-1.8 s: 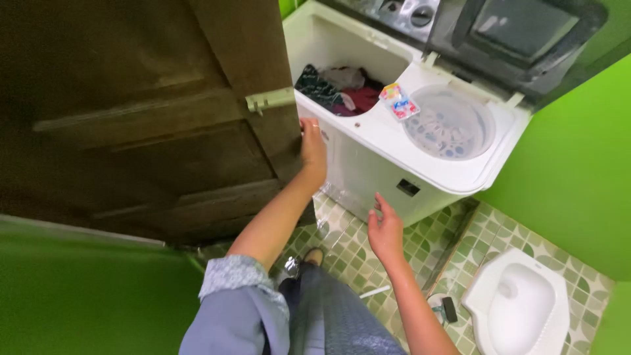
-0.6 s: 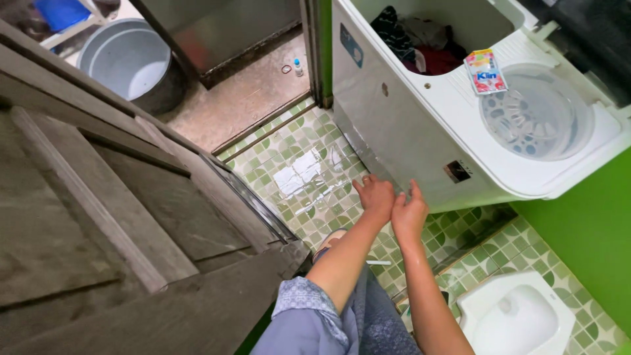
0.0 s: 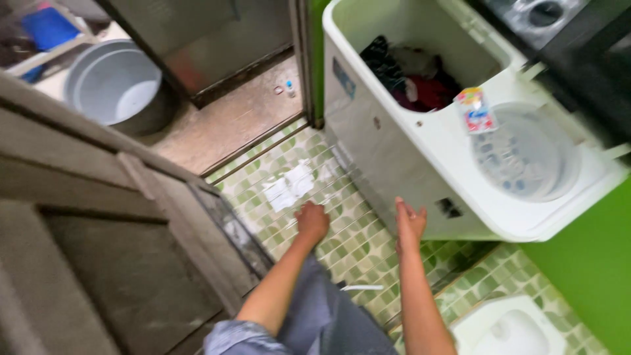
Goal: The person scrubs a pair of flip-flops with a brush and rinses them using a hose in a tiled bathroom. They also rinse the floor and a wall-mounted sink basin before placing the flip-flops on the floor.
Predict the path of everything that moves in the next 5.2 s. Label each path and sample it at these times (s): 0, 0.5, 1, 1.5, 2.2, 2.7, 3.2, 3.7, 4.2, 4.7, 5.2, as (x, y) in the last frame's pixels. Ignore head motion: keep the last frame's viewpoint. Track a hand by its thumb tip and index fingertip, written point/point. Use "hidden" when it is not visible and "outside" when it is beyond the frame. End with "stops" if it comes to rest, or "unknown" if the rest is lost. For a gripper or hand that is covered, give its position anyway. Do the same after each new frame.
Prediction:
white twin-tub washing machine: (454, 128) (451, 129) (446, 136) (450, 143) (474, 178) stops
white flip-flop with green straps: hidden hidden hidden hidden hidden hidden hidden (344, 130) (344, 130) (345, 130) (324, 139)
left hand: (327, 216)/(321, 213) (369, 111)/(361, 106) (355, 65)/(331, 69) (347, 86)/(336, 90) (319, 94)/(319, 96) (269, 129)/(273, 133) (271, 132)/(272, 135) (280, 129)/(278, 126) (292, 148)/(290, 143) stops
right hand: (400, 201)/(421, 207) (474, 197)/(457, 208) (483, 214)/(476, 227) (498, 223)/(485, 221) (404, 162)/(398, 163) (339, 134)/(350, 132) (303, 125)/(308, 117) (300, 139)/(307, 124) (315, 148)/(322, 136) (331, 141)/(338, 130) (316, 154)/(320, 146)

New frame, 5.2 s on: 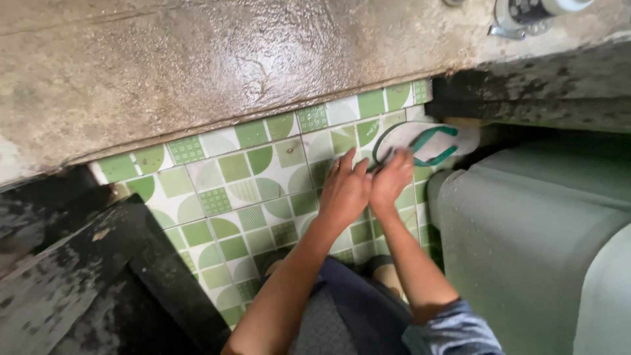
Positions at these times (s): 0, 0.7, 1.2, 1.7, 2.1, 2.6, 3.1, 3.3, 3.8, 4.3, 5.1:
white twin-tub washing machine: (542, 247) (542, 247) (542, 247) (542, 247) (542, 247) outside outside stops
white flip-flop with green straps: (426, 144) (339, 208) outside hidden outside outside outside outside outside outside outside
left hand: (369, 178)/(366, 160) (319, 252)/(310, 220) unknown
right hand: (386, 162)/(404, 149) (364, 215)/(372, 192) outside outside outside outside outside outside outside outside outside

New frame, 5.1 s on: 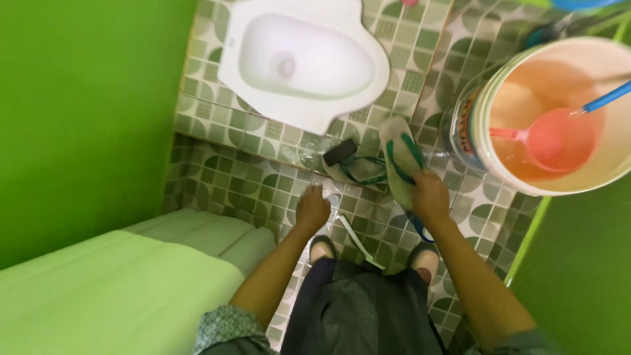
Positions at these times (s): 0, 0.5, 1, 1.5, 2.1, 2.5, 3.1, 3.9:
white flip-flop with green straps: (402, 163) (390, 153) (375, 137) (368, 139) (369, 142) (398, 134) (368, 142) (368, 137)
white flip-flop with green straps: (359, 169) (359, 169) (359, 169) (359, 169) (359, 169) (359, 166) (321, 154) (321, 154)
small black scrub brush: (339, 153) (337, 147) (342, 128) (370, 146) (349, 141) (368, 173) (326, 148) (373, 147)
left hand: (325, 201)/(321, 187) (335, 164)/(323, 144) (345, 139)/(326, 128) (360, 156)/(351, 136) (352, 157)/(339, 140) (371, 184)/(357, 170) (326, 157)/(311, 146) (354, 159)/(355, 142)
right hand: (417, 186)/(411, 177) (422, 163)/(420, 157) (382, 170)/(391, 140) (385, 173)/(386, 143) (386, 172)/(396, 139) (406, 173)/(420, 153) (388, 168)/(392, 145) (392, 163)/(392, 139)

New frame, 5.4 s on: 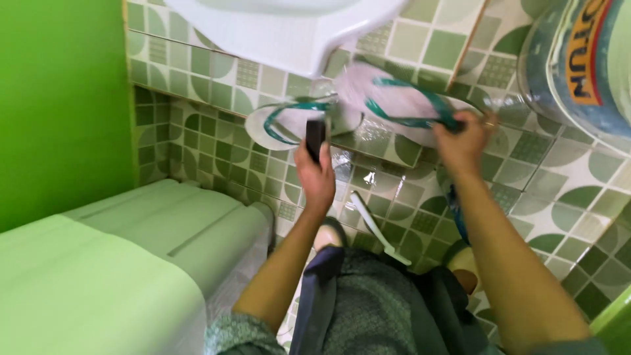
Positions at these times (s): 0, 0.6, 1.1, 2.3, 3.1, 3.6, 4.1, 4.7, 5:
white flip-flop with green straps: (406, 104) (404, 73) (421, 79) (402, 101) (415, 83) (405, 83) (404, 85) (414, 82) (407, 91)
white flip-flop with green straps: (294, 123) (294, 123) (294, 123) (294, 123) (294, 123) (294, 123) (294, 123) (297, 125) (339, 115)
small black scrub brush: (315, 138) (340, 125) (368, 130) hidden (388, 41) (384, 65) (349, 117) (288, 145) (335, 123)
left hand: (325, 144)/(308, 134) (347, 135)/(334, 125) (369, 144)/(359, 139) (411, 65)/(408, 32) (366, 76)/(353, 44) (376, 104)/(364, 77) (356, 140)/(335, 127) (295, 167)/(285, 141) (369, 140)/(369, 134)
right hand: (437, 125)/(457, 117) (384, 118)/(411, 97) (413, 125)/(450, 87) (418, 164)/(411, 152) (403, 126)/(431, 96) (427, 113)/(427, 98) (435, 117)/(430, 95) (444, 135)/(466, 124) (441, 160)/(445, 139)

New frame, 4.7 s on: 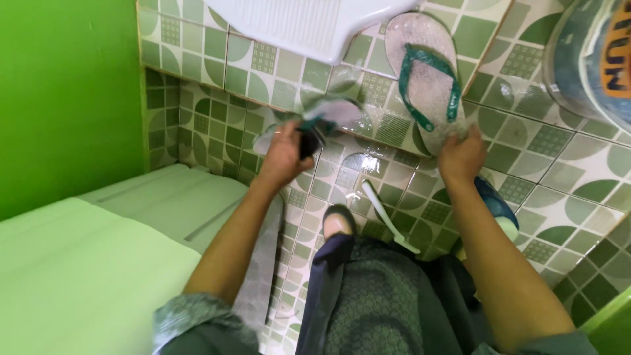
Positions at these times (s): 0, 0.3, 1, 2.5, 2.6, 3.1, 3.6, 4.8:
white flip-flop with green straps: (427, 84) (419, 92) (423, 82) (402, 62) stops
white flip-flop with green straps: (314, 122) (354, 113) (354, 89) stops
small black scrub brush: (309, 143) (349, 120) (406, 87) (417, 120) (413, 123) (393, 104) stops
left hand: (309, 161)/(300, 136) (380, 137)/(380, 131) (405, 117)/(416, 87) (410, 126)/(405, 92) (414, 102)/(401, 74) (319, 116)/(312, 105) (299, 51)/(295, 31) unknown
right hand: (452, 134)/(474, 123) (448, 157)/(453, 137) (431, 145)/(433, 145) (434, 167)/(438, 169) (450, 170)/(449, 172) (432, 165)/(445, 151) (443, 182)/(455, 169) (581, 150)/outside

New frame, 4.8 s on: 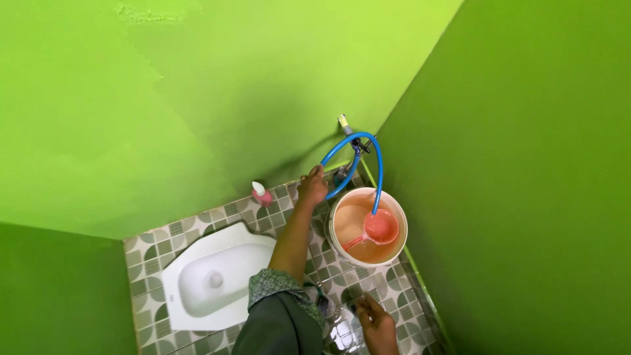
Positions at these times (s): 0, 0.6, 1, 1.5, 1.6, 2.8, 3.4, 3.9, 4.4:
blue water hose: (345, 143) (338, 159) (348, 192) (303, 267) (292, 277) (301, 309) (312, 283) (321, 282) (299, 299)
left hand: (326, 183)/(320, 165) (329, 180)/(328, 178) (326, 250)/(328, 246) (250, 200)/(250, 196) (235, 224)/(228, 212) (239, 290)/(228, 272) (238, 273)/(234, 265) (178, 306)/(187, 317) (203, 271)/(200, 266)
right hand: (359, 309)/(365, 294) (365, 315)/(367, 302) (327, 203)/(332, 199) (288, 284)/(289, 269) (285, 296)/(288, 264) (262, 161)/(265, 167) (233, 227)/(234, 232) (202, 339)/(212, 345) (221, 289)/(224, 289)

